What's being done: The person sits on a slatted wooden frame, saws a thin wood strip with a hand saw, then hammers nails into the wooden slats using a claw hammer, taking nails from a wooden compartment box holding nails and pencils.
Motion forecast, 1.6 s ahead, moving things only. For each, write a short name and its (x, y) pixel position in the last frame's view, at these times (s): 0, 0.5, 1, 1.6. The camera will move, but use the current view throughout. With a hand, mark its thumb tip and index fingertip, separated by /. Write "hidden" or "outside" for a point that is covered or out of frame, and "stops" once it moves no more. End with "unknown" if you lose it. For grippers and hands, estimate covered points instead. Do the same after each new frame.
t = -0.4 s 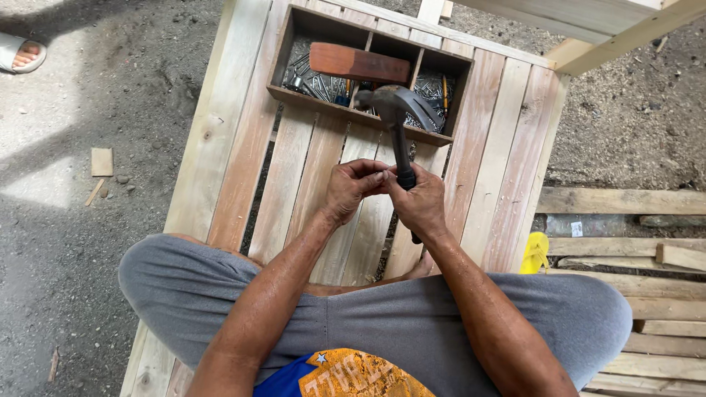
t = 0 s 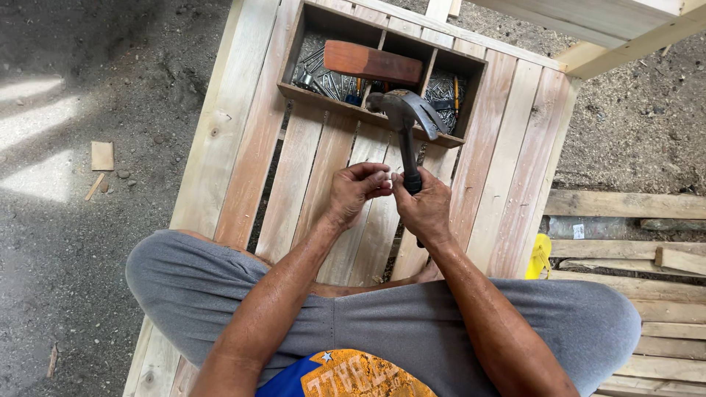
claw hammer with black grip: (407, 143) (377, 167) stops
small steel nail: (392, 176) (322, 145) (335, 153) (337, 153)
left hand: (380, 174)/(385, 168) (324, 144)/(323, 139) (335, 155)/(336, 151) (338, 154)/(338, 150)
right hand: (394, 174)/(401, 182) (388, 198)/(394, 202) (389, 195)/(400, 199) (387, 196)/(395, 194)

